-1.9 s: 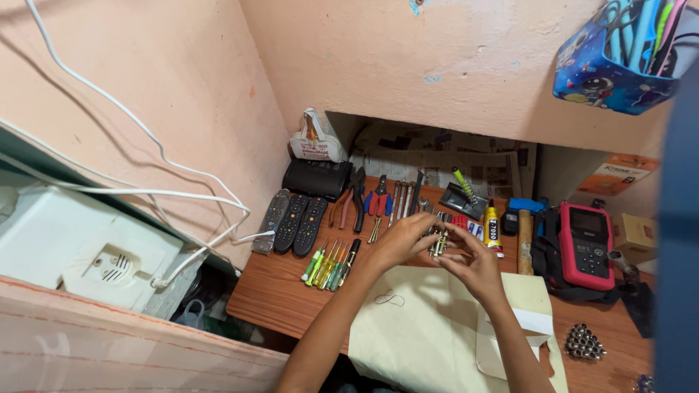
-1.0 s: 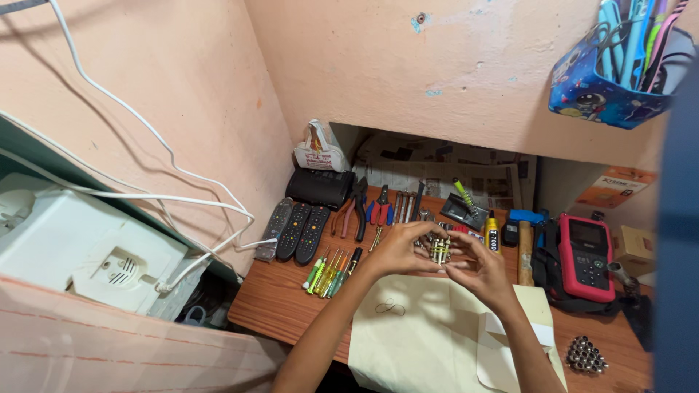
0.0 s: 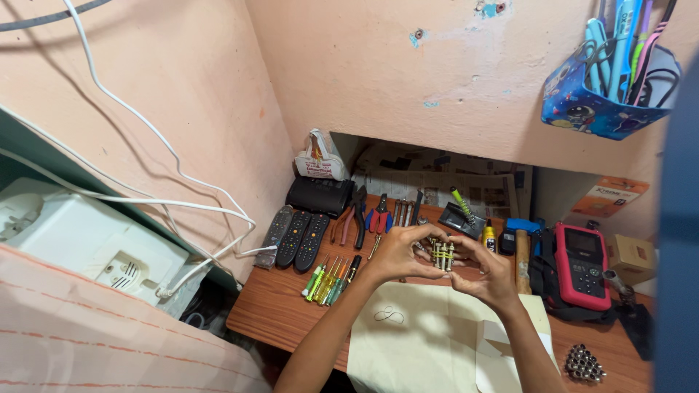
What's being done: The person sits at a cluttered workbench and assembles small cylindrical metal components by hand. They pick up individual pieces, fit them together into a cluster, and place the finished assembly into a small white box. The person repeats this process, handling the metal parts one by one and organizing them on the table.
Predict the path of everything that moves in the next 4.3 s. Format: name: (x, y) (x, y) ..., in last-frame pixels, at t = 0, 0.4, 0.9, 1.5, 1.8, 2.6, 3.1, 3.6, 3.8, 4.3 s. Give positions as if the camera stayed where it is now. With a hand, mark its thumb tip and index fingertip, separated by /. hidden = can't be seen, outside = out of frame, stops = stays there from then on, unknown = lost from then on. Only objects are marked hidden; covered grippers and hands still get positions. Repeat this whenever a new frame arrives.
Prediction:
left hand: (444, 272)/(447, 239) (446, 271)/(448, 238) (449, 272)/(450, 237) (443, 266)/(444, 232) (441, 266)/(443, 232) (439, 264)/(442, 227) (445, 271)/(446, 235) (442, 271)/(447, 233) (441, 265)/(447, 229) (433, 262)/(439, 229)
right hand: (448, 273)/(454, 236) (450, 272)/(455, 236) (450, 272)/(458, 235) (448, 270)/(454, 229) (444, 275)/(453, 232) (443, 259)/(453, 233) (446, 263)/(452, 232) (441, 263)/(453, 225) stops

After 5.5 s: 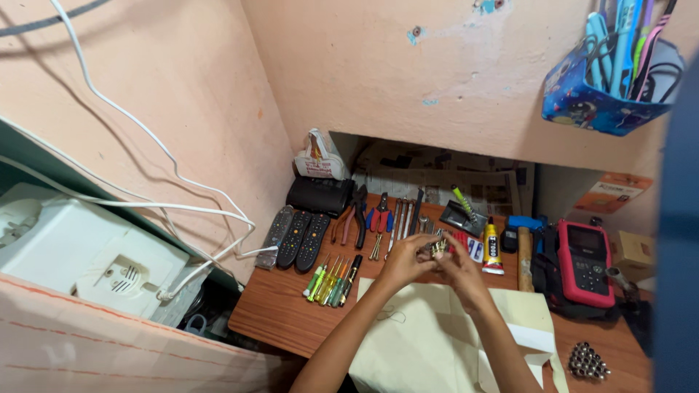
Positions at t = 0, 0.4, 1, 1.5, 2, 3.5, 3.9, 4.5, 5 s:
banded bundle of metal connectors: (438, 248) (432, 273) (429, 268) (414, 262) stops
small open white box: (520, 354) (520, 354) (520, 354) (520, 354) (520, 354) (490, 305) (490, 337) (499, 316) (499, 316)
left hand: (439, 263)/(440, 235) (420, 293)/(421, 277) (413, 290)/(412, 277) (410, 285)/(410, 279) (404, 278)/(407, 272) (471, 310)/(462, 311) (485, 347)/(475, 351) (413, 314)/(411, 314) (388, 275)/(384, 272)
right hand: (438, 256)/(445, 236) (437, 284)/(440, 266) (423, 281)/(440, 262) (416, 280)/(423, 265) (420, 275)/(428, 261) (540, 357)/(561, 347) (508, 350)/(511, 327) (528, 344)/(528, 302) (440, 289)/(430, 274)

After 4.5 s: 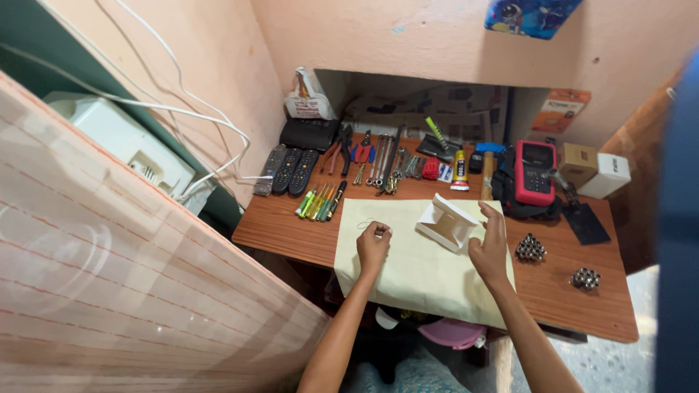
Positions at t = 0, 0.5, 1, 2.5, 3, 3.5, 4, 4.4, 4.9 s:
left hand: (390, 231)/(388, 232) (367, 196)/(363, 194) (309, 127)/(306, 125) (312, 104)/(314, 104) (309, 102)/(313, 102) (312, 100)/(315, 101) (308, 102)/(310, 100) (308, 106)/(310, 103) (305, 103)/(301, 99)
right hand: (479, 240)/(480, 204) (405, 194)/(397, 181) (328, 118)/(326, 112) (312, 110)/(323, 107) (316, 108)/(319, 104) (313, 108)/(319, 106) (316, 101)/(319, 102) stops

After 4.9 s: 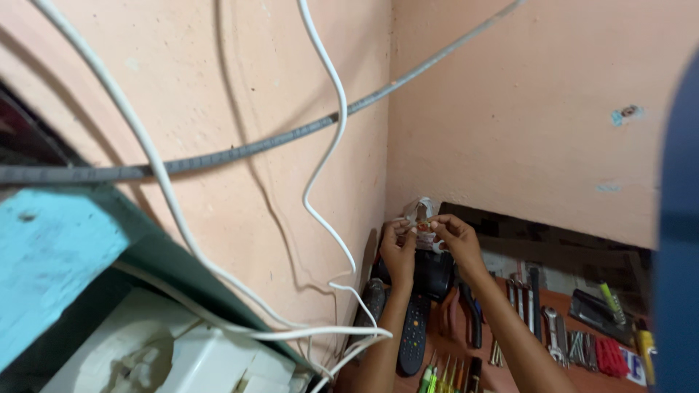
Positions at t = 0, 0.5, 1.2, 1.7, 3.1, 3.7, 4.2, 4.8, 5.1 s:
yellow rubber band: (424, 224) (468, 264) outside outside outside hidden hidden hidden hidden
left hand: (413, 228)/(407, 222) (454, 274)/(445, 263) outside outside outside outside outside outside outside
right hand: (433, 224)/(429, 224) (483, 266)/(480, 241) outside/(688, 388) outside outside outside outside outside outside

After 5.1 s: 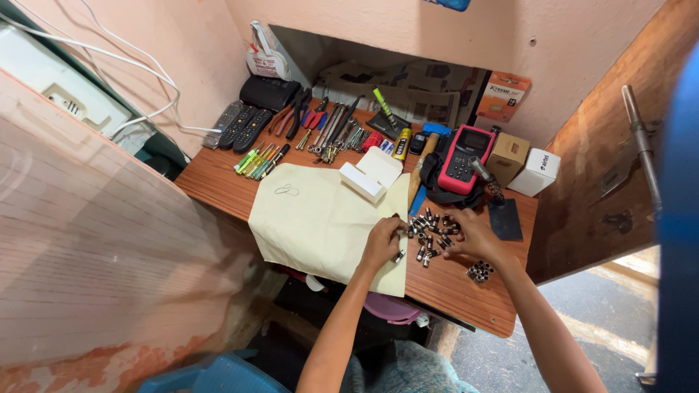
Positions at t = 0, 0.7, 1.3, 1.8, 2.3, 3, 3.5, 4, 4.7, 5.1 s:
yellow rubber band: hidden hidden hidden (426, 210) (421, 198) (407, 198) (400, 206) (400, 205) (411, 208) (402, 207)
large cluster of metal connectors: (431, 234) (425, 233) (425, 235) (408, 238) stops
left hand: (394, 234)/(404, 228) (417, 236)/(415, 226) (414, 228)/(411, 223) (421, 218)/(420, 200) (414, 199)/(419, 195) (409, 194)/(413, 191) (398, 204)/(405, 203) (398, 202)/(405, 201) (410, 205)/(416, 204) (401, 205)/(405, 202)
right hand: (443, 258)/(444, 212) (431, 242)/(430, 236) (431, 227)/(432, 225) (435, 211)/(433, 213) (435, 209)/(431, 223) (444, 218)/(438, 207) (420, 241)/(425, 233) (428, 211)/(424, 205) (418, 215)/(426, 199) (419, 229)/(420, 224)

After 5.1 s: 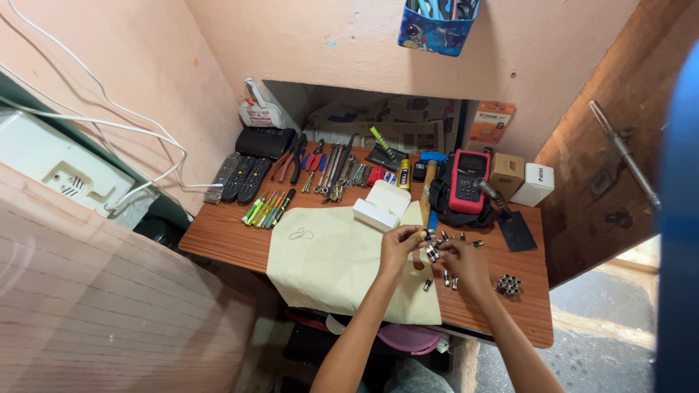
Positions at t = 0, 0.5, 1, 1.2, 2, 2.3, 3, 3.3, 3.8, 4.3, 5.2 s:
yellow rubber band: (423, 234) (417, 235) (432, 243) (433, 240) (438, 230) (436, 229) (439, 233) (442, 234) (441, 232) (439, 233) (398, 234)
small bunch of metal connectors: (429, 235) (423, 235) (441, 241) (442, 240) (446, 235) (446, 234) (447, 237) (448, 237) (449, 233) (447, 233) (405, 234)
left hand: (422, 232)/(424, 229) (416, 234)/(418, 231) (432, 243)/(435, 236) (432, 239)/(435, 233) (437, 230)/(442, 224) (437, 228)/(440, 223) (438, 232)/(443, 229) (440, 234)/(443, 229) (440, 230)/(444, 225) (437, 231)/(441, 225) (396, 233)/(400, 228)
right hand: (441, 252)/(441, 247) (434, 248)/(438, 241) (448, 235)/(444, 232) (455, 233)/(450, 229) (455, 236)/(456, 225) (457, 236)/(458, 227) (457, 239)/(457, 226) (455, 240)/(453, 225) (453, 243)/(451, 232) (456, 245)/(452, 236) (438, 237)/(436, 231)

